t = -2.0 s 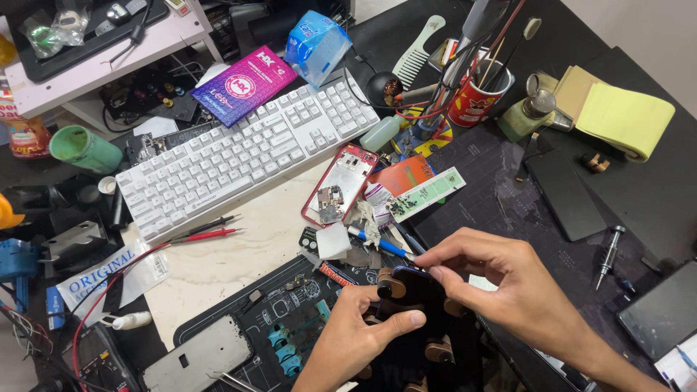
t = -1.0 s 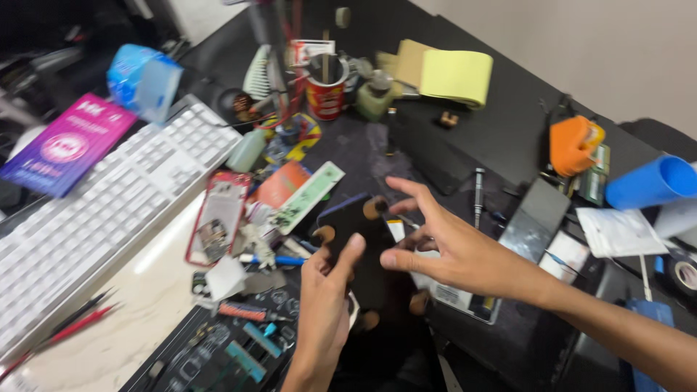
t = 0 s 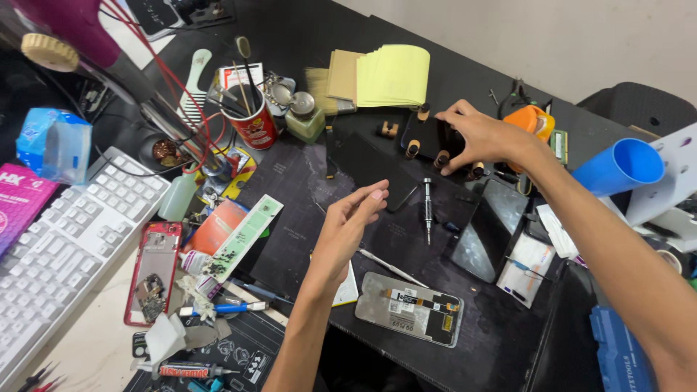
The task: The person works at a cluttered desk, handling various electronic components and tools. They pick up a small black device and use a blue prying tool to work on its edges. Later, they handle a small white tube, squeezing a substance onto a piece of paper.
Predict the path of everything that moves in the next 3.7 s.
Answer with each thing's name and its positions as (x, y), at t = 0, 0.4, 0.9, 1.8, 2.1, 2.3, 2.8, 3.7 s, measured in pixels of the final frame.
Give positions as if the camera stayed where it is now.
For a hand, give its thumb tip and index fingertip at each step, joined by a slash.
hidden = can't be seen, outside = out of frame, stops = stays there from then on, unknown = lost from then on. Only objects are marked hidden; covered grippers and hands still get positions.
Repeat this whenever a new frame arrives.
black Acer laptop: (577, 348) (577, 348) (577, 348) (577, 348) (577, 348) outside outside outside
chunky blue tool with metal shaft: (621, 351) (621, 351) (621, 351) (621, 351) (621, 351) (621, 351) (622, 371) (651, 384)
left hand: (377, 195)/(386, 182) (356, 223)/(365, 206) (299, 279)/(311, 255) (466, 333)/(472, 305) (566, 359)/(538, 298) (565, 362)/(537, 300) (569, 379)/(537, 313) (588, 388)/(559, 322)
right hand: (446, 174)/(439, 114) (410, 208)/(424, 184) (426, 204)/(440, 186) (594, 346)/(611, 303) outside outside outside outside

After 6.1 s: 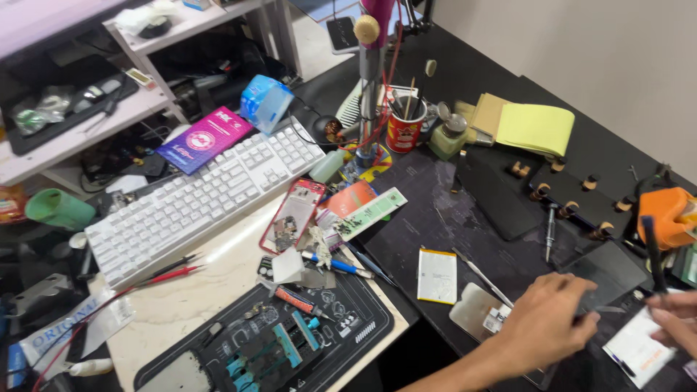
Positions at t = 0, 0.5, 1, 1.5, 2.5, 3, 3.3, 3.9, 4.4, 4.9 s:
thin blue-handled precision knife: (653, 256) (607, 248) (528, 98) (460, 70) (357, 182) (371, 184) (355, 192) (351, 208) (356, 203) (355, 202)
glossy dark phone screen: (602, 274) (560, 271) stops
left hand: (595, 325)/(584, 294) (548, 287)/(557, 285) (434, 256)/(441, 252) (384, 279)/(392, 273) (314, 194)/(334, 194) (318, 192)/(333, 189) (317, 182)/(334, 180) (315, 195)/(329, 187) (324, 201)/(336, 194) (320, 197)/(335, 193)
right hand: (645, 311)/(644, 302) (588, 286)/(583, 278) (499, 126)/(503, 119) (453, 74)/(449, 66) (363, 190)/(356, 194) (374, 190)/(364, 193) (363, 199)/(355, 197) (355, 216)/(353, 208) (357, 212)/(353, 201) (357, 209)/(353, 205)

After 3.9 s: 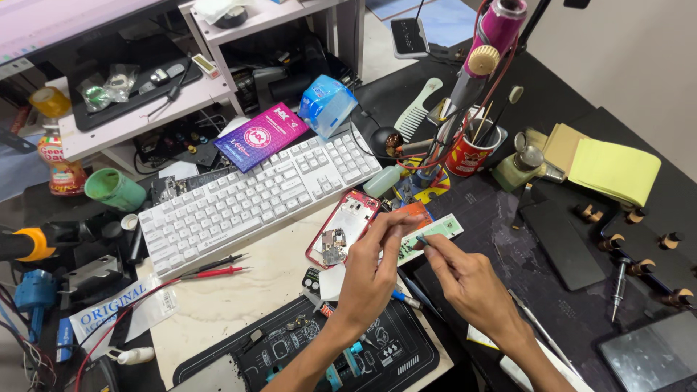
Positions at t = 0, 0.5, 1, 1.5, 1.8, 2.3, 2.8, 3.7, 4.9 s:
thin blue-handled precision knife: (425, 242) (432, 238) (431, 236) (442, 233) (592, 127) (493, 113) hidden hidden hidden
pale green strip: (430, 235) (430, 235) (430, 235) (430, 235) (430, 235) (430, 235) (430, 235) (426, 244) (463, 215)
red phone housing with circuit board: (342, 230) (342, 230) (342, 230) (342, 230) (342, 230) (342, 230) (342, 230) (353, 226) (346, 216)
left hand: (399, 230)/(413, 222) (406, 236)/(418, 230) (403, 233)/(417, 229) (403, 233)/(420, 230) (400, 232)/(416, 231) (410, 237)/(421, 238) (413, 254)/(417, 245) (353, 211)/(350, 183) (338, 246)/(327, 205)
right hand: (429, 253)/(425, 241) (433, 249)/(427, 234) (432, 245)/(426, 238) (446, 234)/(442, 225) (572, 131)/(577, 125) (499, 135)/(525, 109) (433, 253)/(433, 243) (446, 251)/(435, 218) (381, 247)/(392, 235)

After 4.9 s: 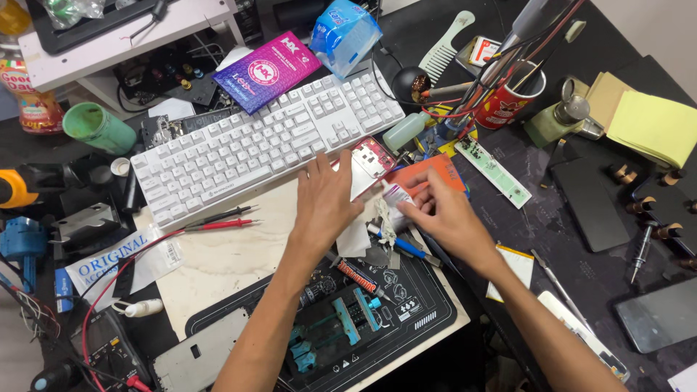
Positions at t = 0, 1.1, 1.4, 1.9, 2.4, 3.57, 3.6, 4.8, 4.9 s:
red phone housing with circuit board: (362, 169) (335, 180) stops
white and purple glue tube: (399, 203) (453, 189) stops
crumpled white tissue scrap: (383, 226) (451, 221) (448, 212) (451, 211) (453, 210) hidden hidden hidden hidden
black and teal circuit board holder: (330, 332) (330, 332) (330, 332) (330, 332) (330, 332) (330, 332) (330, 332) (254, 274) (243, 262)
left hand: (355, 202)/(344, 156) (444, 214)/(443, 211) (440, 212)/(441, 206) (439, 210)/(453, 210) (408, 186)/(410, 186) (141, 160)/(138, 113) (139, 161)/(136, 113) (115, 168)/(101, 135) (118, 167)/(104, 134)
right hand: (404, 204)/(416, 191) (455, 223)/(458, 213) (456, 216)/(458, 203) (451, 220)/(444, 196) (460, 213)/(466, 238) (138, 267)/(136, 240) (141, 265)/(139, 235) (275, 301)/(244, 240) (266, 288)/(232, 230)

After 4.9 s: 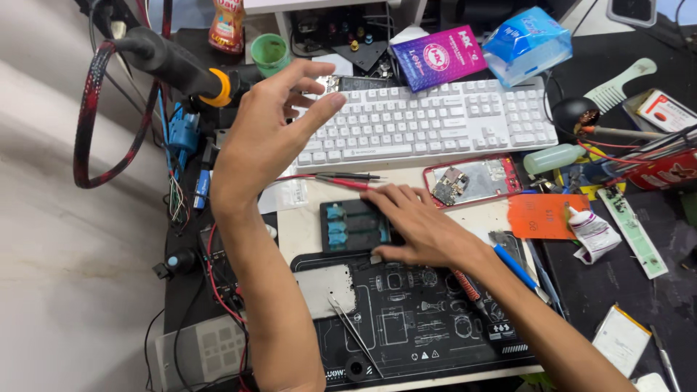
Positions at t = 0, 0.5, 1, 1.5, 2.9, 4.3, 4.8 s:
pale green strip: (633, 232) (633, 232) (633, 232) (633, 232) (633, 232) (626, 203) (671, 231)
white and purple glue tube: (592, 233) (592, 233) (592, 233) (592, 233) (592, 233) (592, 233) (559, 235)
red-labelled flux syringe: (467, 286) (467, 286) (467, 286) (467, 286) (467, 286) (619, 195) (624, 203)
small phone speaker module: (376, 259) (381, 258) (385, 258) (381, 261) hidden (495, 178) (495, 178)
left hand: (343, 101)/(332, 70) (363, 105)/(350, 71) (382, 110)/(369, 77) (389, 116)/(373, 82) (441, 147)/(429, 112) (515, 212)/(512, 176) (591, 256)/(566, 235)
right hand: (377, 256)/(366, 192) (386, 285)/(380, 253) (383, 275)/(380, 251) (382, 275)/(382, 259) (436, 204)/(464, 173) (610, 203)/(620, 190) (585, 247)/(588, 229)

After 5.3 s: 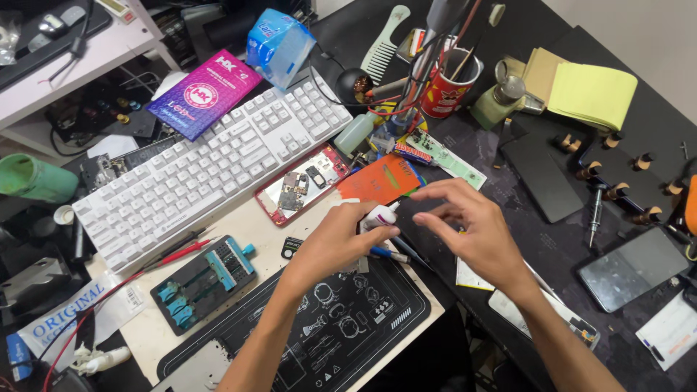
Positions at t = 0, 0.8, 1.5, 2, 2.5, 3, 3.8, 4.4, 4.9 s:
white and purple glue tube: (378, 219) (392, 228) (396, 231) (400, 236) (370, 202) (390, 216) (402, 226) (383, 207) (399, 213)
left hand: (397, 232)/(390, 228) (388, 238)/(379, 236) (397, 244)/(386, 238) (415, 253)/(407, 247) (393, 214)/(386, 201) (404, 233)/(394, 196) (415, 244)/(396, 209) (404, 224)/(383, 191) (419, 226)/(401, 204)
right hand: (420, 220)/(417, 198) (413, 227)/(420, 216) (414, 230)/(424, 219) (433, 224)/(431, 225) (452, 262)/(459, 276) (442, 225)/(441, 206) (429, 220)/(436, 209) (437, 305)/(435, 307) (408, 244)/(415, 201)

